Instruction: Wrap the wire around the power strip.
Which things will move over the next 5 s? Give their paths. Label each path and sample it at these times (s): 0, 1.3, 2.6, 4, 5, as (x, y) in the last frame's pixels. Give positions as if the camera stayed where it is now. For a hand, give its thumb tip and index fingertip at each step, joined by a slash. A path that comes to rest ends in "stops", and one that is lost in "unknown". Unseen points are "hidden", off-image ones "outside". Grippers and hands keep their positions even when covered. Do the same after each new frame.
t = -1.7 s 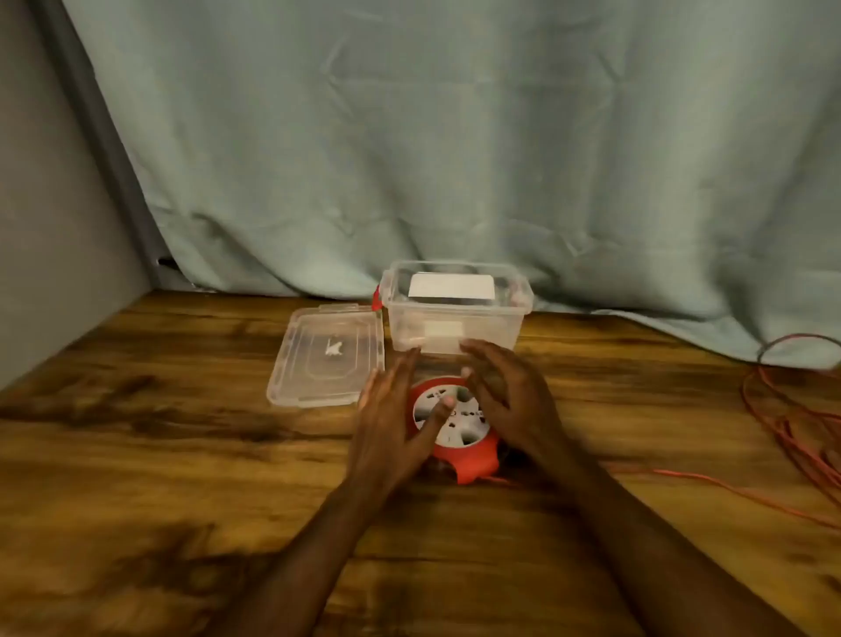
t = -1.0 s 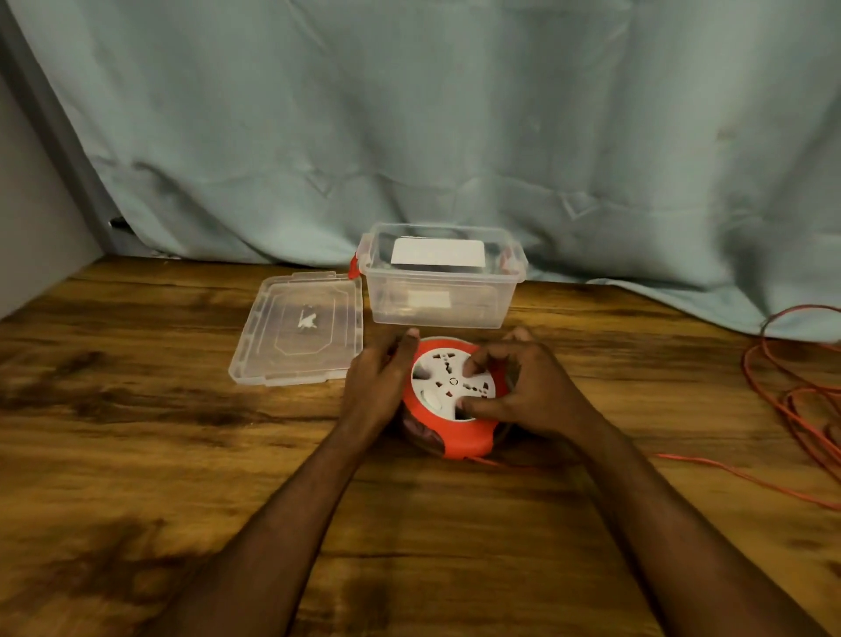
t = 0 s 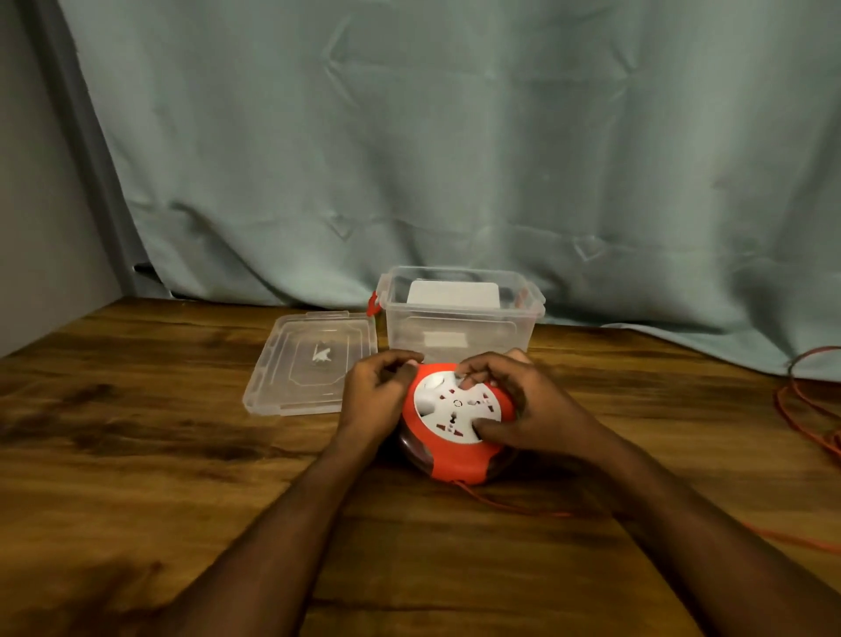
right hand: (472, 428)/(462, 374) (427, 398)/(471, 412) (458, 412)/(467, 390) (485, 428)/(465, 376) (473, 409)/(471, 388)

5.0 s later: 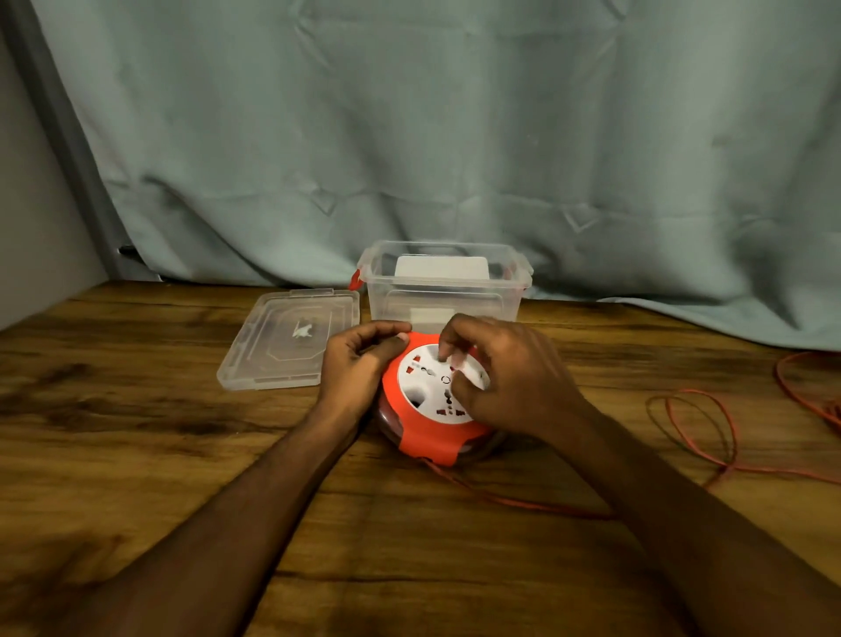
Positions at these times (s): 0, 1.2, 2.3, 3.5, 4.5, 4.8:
right hand: (452, 382)/(449, 360) (426, 388)/(466, 385) (422, 399)/(489, 395) (440, 414)/(486, 381) (470, 406)/(444, 329) (456, 415)/(463, 335)

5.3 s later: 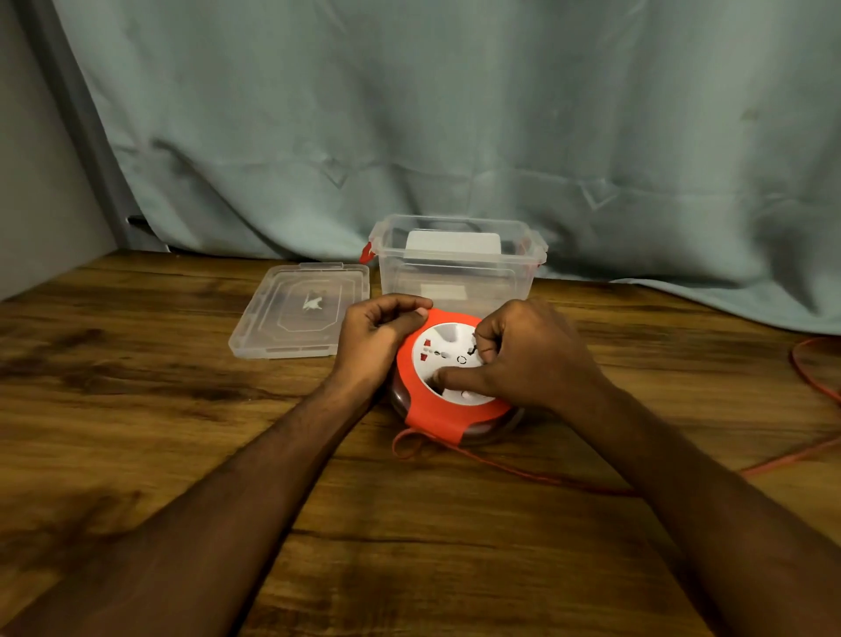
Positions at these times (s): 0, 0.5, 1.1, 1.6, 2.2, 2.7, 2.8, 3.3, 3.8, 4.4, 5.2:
left hand: (419, 314)/(426, 306) (414, 314)/(421, 306) (417, 314)/(425, 307) (421, 323)/(428, 315) (419, 316)/(424, 312) (421, 321)/(440, 316) (422, 323)/(441, 317) (416, 324)/(437, 317) (417, 323)/(438, 316) (415, 322)/(434, 315) (423, 326)/(441, 316)
right hand: (431, 374)/(500, 369) (424, 351)/(472, 365) (477, 386)/(459, 315) (454, 397)/(495, 360) (484, 372)/(452, 335) (479, 391)/(485, 345) (473, 395)/(489, 351) (436, 365)/(490, 372) (483, 381)/(448, 316) (447, 392)/(489, 365) (485, 380)/(456, 327)

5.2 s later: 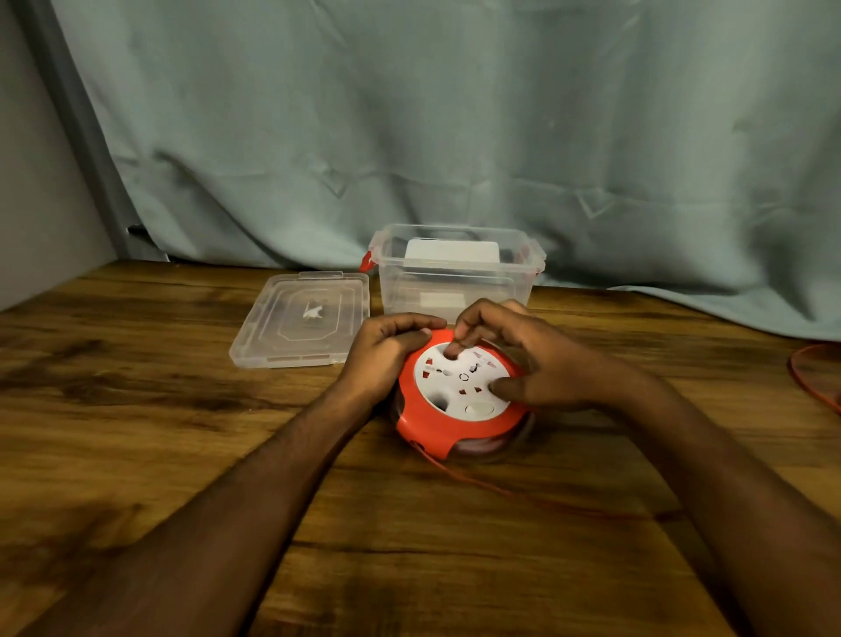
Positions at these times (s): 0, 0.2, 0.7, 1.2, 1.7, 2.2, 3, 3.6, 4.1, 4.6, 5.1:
right hand: (486, 388)/(456, 335) (486, 399)/(459, 326) (446, 400)/(501, 379) (460, 377)/(441, 349) (476, 397)/(462, 326) (451, 402)/(495, 375) (485, 391)/(445, 335) (490, 407)/(472, 322) (459, 413)/(515, 384) (447, 380)/(474, 382) (486, 392)/(433, 333)

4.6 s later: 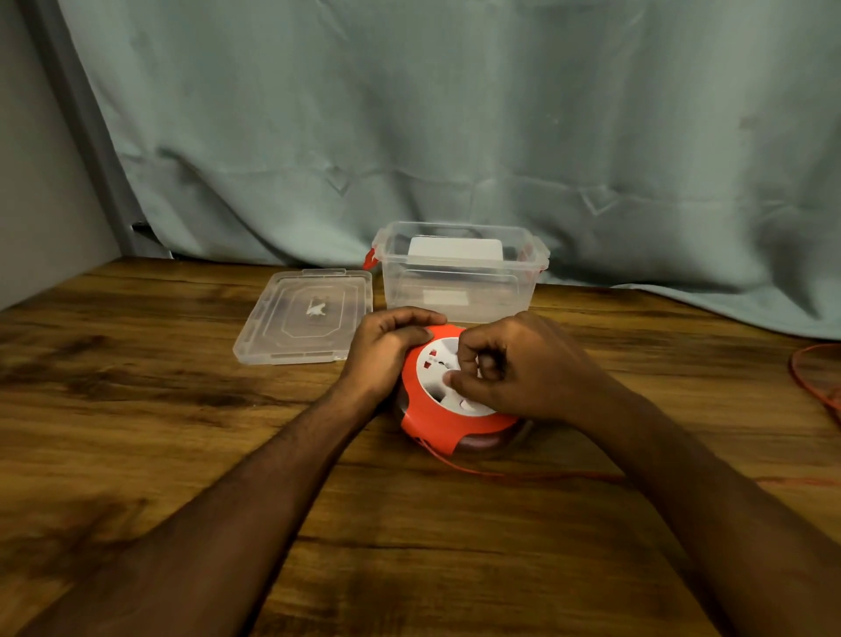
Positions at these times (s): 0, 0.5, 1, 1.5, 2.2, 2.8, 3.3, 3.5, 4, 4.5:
right hand: (449, 376)/(477, 379) (488, 389)/(435, 330) (478, 414)/(465, 338) (443, 394)/(490, 386) (500, 393)/(451, 289) (489, 405)/(472, 308) (463, 406)/(502, 377) (443, 395)/(504, 376) (468, 378)/(470, 357) (494, 397)/(451, 324)

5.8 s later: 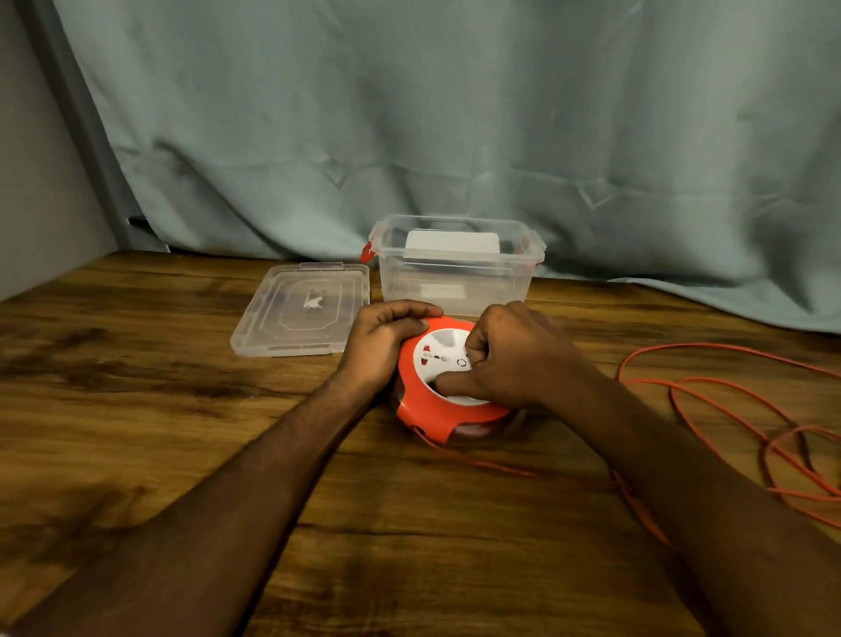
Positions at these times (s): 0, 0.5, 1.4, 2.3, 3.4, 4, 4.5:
right hand: (430, 378)/(492, 368) (427, 354)/(479, 357) (439, 383)/(501, 371) (484, 392)/(460, 300) (488, 382)/(448, 317) (471, 396)/(463, 312) (442, 370)/(493, 370)

